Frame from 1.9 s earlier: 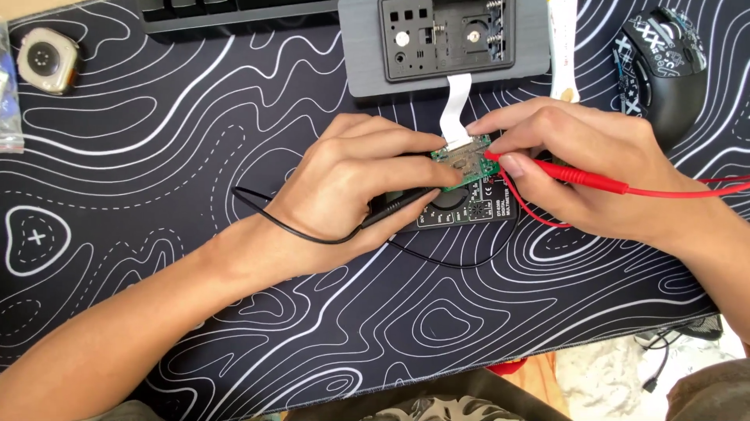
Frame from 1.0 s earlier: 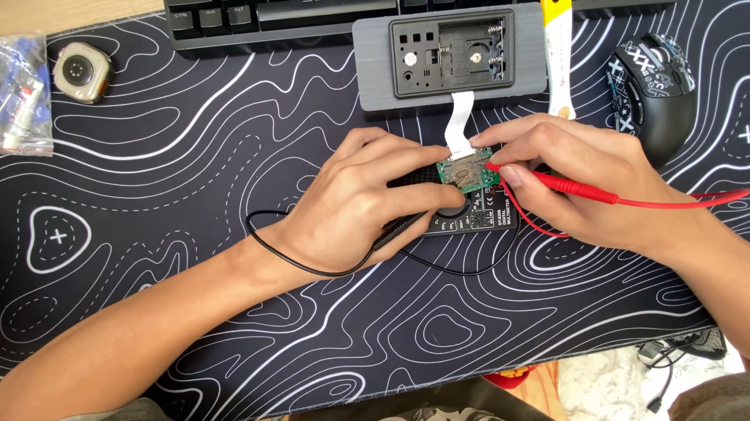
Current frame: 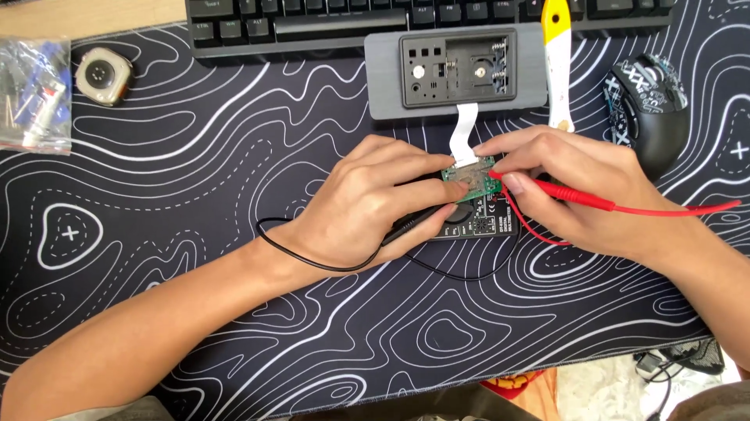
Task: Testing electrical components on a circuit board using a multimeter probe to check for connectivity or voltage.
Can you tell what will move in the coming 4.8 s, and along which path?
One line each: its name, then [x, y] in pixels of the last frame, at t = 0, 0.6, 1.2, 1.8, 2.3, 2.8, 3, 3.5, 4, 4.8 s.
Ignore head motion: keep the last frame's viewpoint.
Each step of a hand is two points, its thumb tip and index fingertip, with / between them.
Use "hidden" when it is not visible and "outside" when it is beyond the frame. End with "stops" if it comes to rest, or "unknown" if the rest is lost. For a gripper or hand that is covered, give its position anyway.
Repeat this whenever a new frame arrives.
left hand: [451, 208]/[459, 193] [451, 210]/[460, 193] [447, 209]/[459, 196] [463, 229]/[468, 196] [448, 206]/[450, 197] [453, 206]/[458, 193] [451, 209]/[459, 192] [449, 207]/[451, 198] stops

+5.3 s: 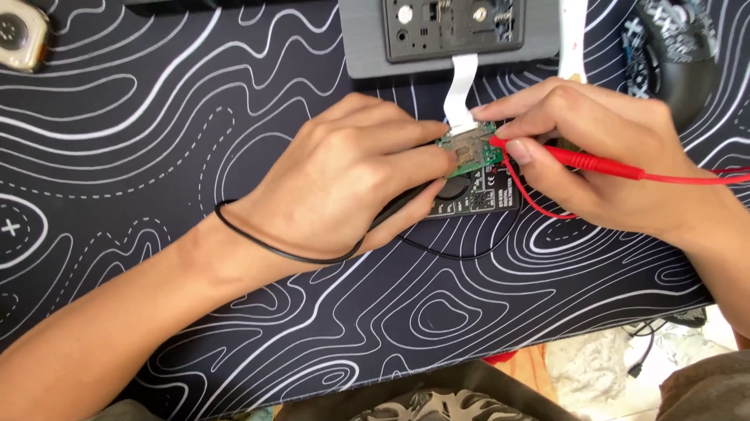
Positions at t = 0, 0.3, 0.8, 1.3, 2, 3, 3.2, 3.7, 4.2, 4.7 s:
black multimeter probe: [400, 201] [400, 204] [400, 199] [402, 206] [401, 192] [403, 204] [399, 191] [397, 189] [391, 190] [381, 171]
left hand: [445, 172]/[440, 172] [444, 169]/[442, 173] [443, 173]/[440, 174] [446, 170]/[442, 173] [443, 179]/[447, 171] [453, 170]/[455, 160] [445, 180]/[449, 168] [448, 181]/[456, 162] [439, 179]/[448, 158] [439, 168]/[446, 156]

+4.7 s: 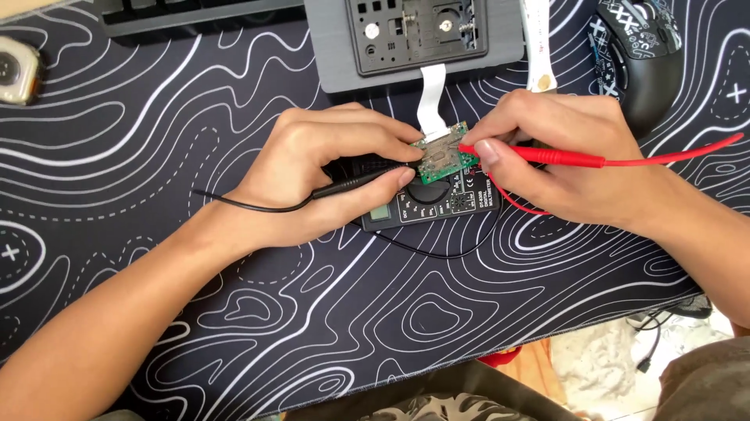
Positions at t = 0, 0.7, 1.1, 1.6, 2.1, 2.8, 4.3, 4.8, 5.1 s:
red multimeter probe: [536, 154] [534, 153] [532, 162] [537, 149] [537, 149] [541, 143] [539, 133] stops
black multimeter probe: [357, 181] [361, 173] [363, 175] [368, 180] [363, 181] [377, 195] [367, 197] [363, 200] [367, 206]
left hand: [412, 175]/[419, 164] [418, 172]/[431, 158] [415, 175]/[430, 159] [415, 173]/[429, 166] [411, 174]/[424, 165] [419, 185]/[432, 167] [414, 188]/[420, 179] [411, 188]/[414, 179] [413, 192]/[414, 184]

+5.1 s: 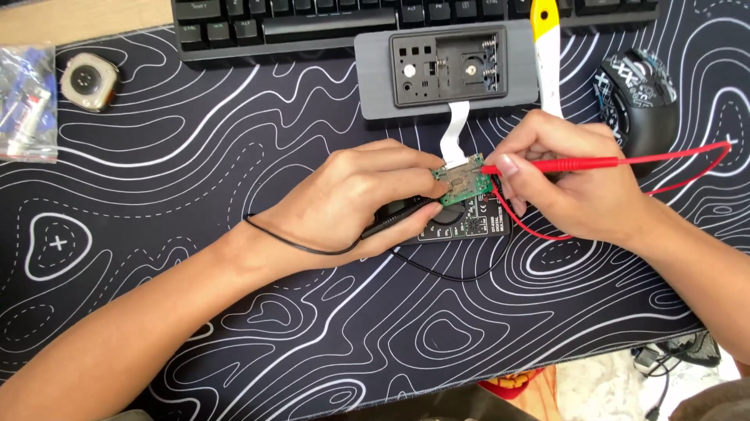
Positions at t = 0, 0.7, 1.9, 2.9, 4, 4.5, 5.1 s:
black multimeter probe: [396, 218] [401, 210] [401, 214] [400, 211] [399, 211] [390, 204] [397, 204]

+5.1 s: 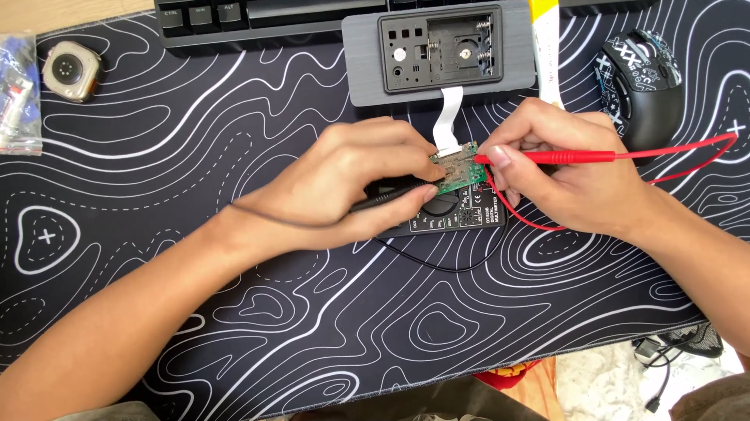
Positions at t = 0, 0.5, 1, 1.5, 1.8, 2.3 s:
left hand: [434, 189]/[441, 181] [434, 189]/[437, 185] [436, 189]/[437, 184] [435, 190]/[433, 186] [433, 189]/[427, 188] [427, 192]/[422, 193]

